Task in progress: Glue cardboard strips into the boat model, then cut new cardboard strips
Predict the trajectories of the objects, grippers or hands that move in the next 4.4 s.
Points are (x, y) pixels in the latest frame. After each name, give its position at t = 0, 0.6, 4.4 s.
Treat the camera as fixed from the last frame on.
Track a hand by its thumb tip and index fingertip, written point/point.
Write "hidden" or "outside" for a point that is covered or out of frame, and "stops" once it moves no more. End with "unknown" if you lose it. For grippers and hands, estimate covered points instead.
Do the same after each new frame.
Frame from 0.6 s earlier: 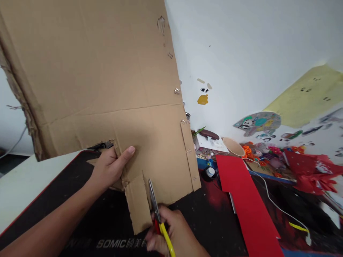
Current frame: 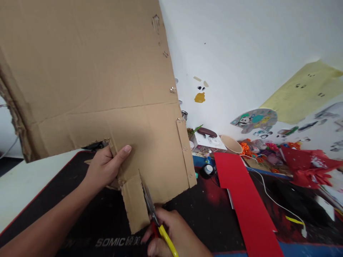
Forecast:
large brown cardboard sheet: (92, 77) (94, 85) (90, 96)
scissors with red and yellow handles: (154, 218) (153, 215) (146, 218)
left hand: (134, 147)/(132, 149) (134, 155)/(132, 160) (120, 154)/(123, 157)
right hand: (144, 256)/(143, 236) (134, 241)/(143, 226) (125, 230)/(139, 223)

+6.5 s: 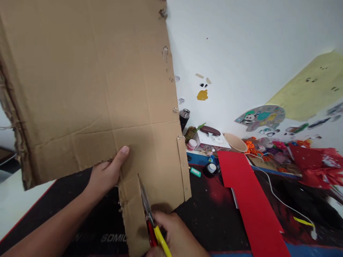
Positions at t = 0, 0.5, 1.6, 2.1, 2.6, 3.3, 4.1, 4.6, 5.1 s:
large brown cardboard sheet: (99, 93) (86, 91) (88, 95) (89, 98) (92, 96) (90, 94) (89, 85) (90, 87) (96, 94)
scissors with red and yellow handles: (152, 220) (152, 204) (149, 196) (149, 194) (151, 202) (149, 201) (150, 221) (155, 221) (149, 211)
left hand: (127, 148)/(127, 148) (121, 142)/(120, 144) (123, 149)/(124, 151) (124, 149)/(123, 147) (126, 149)/(126, 151) (119, 145)/(115, 141) (110, 138)/(103, 133) (111, 138)/(103, 135) (118, 144)/(114, 141)
right hand: (132, 248)/(144, 239) (134, 212)/(153, 215) (132, 202)/(143, 200) (137, 197)/(143, 203) (137, 206)/(152, 212) (135, 212)/(151, 215) outside/(136, 226) (149, 242)/(140, 228) (139, 223)/(140, 224)

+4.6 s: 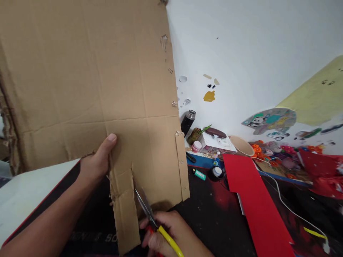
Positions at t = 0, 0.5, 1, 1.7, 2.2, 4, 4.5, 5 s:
large brown cardboard sheet: (94, 82) (100, 90) (95, 94) (93, 94) (99, 93) (77, 78) (84, 79) (84, 81)
scissors with red and yellow handles: (154, 223) (148, 212) (145, 207) (147, 205) (147, 206) (173, 216) (157, 218) (157, 214)
left hand: (113, 135)/(106, 132) (120, 141)/(116, 138) (119, 148)/(116, 145) (118, 152)/(116, 147) (120, 148)/(118, 145) (105, 129)/(98, 126) (110, 133)/(102, 129) (111, 135)/(103, 133)
right hand: (147, 246)/(139, 230) (137, 225)/(138, 226) (124, 219)/(146, 220) (134, 205)/(144, 211) (135, 204)/(147, 216) (166, 224)/(156, 222) outside/(141, 220) (149, 227)/(141, 220)

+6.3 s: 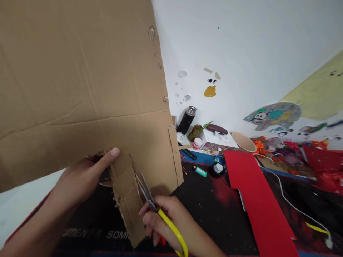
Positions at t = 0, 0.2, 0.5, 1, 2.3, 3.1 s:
large brown cardboard sheet: (79, 79) (78, 80) (81, 78) hidden (89, 87) (87, 90)
scissors with red and yellow handles: (154, 207) (154, 207) (156, 210) (151, 209) (145, 196) (147, 199)
left hand: (121, 147)/(116, 156) (119, 147)/(115, 163) (120, 147)/(110, 171) unknown
right hand: (140, 216)/(140, 220) (141, 216)/(140, 221) (145, 220)/(140, 224) (137, 220)/(144, 223) (129, 200)/(145, 211) (134, 199)/(148, 212)

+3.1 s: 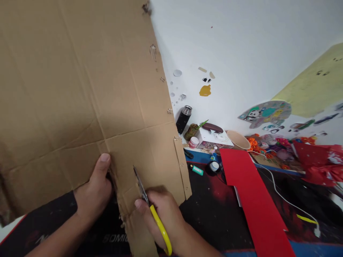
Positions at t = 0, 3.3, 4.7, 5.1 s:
large brown cardboard sheet: (83, 99) (106, 114) (99, 119) (99, 118)
scissors with red and yellow handles: (147, 201) (177, 183) (225, 207) (198, 177)
clear plastic ruler: hidden hidden (184, 189) (168, 167)
left hand: (106, 154)/(100, 152) (118, 131)/(106, 129) (117, 135)/(118, 138) (118, 136)/(118, 138)
right hand: (135, 203)/(149, 214) (172, 182)/(176, 177) (210, 201)/(210, 209) (187, 173)/(190, 179)

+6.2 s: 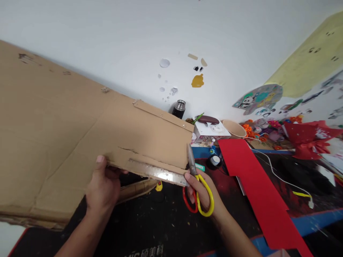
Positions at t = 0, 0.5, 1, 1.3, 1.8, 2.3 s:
large brown cardboard sheet: (72, 132) (74, 137) (75, 146) (76, 146) (72, 143) (73, 141)
left hand: (106, 153)/(109, 155) (128, 159)/(123, 161) (131, 158)/(121, 156) (128, 157)/(119, 157) (128, 157)/(123, 160) (132, 162)/(130, 162)
right hand: (183, 171)/(186, 178) (185, 169)/(186, 177) (194, 170)/(188, 178) (195, 173)/(185, 176) (184, 171)/(187, 184) (184, 170)/(187, 183)

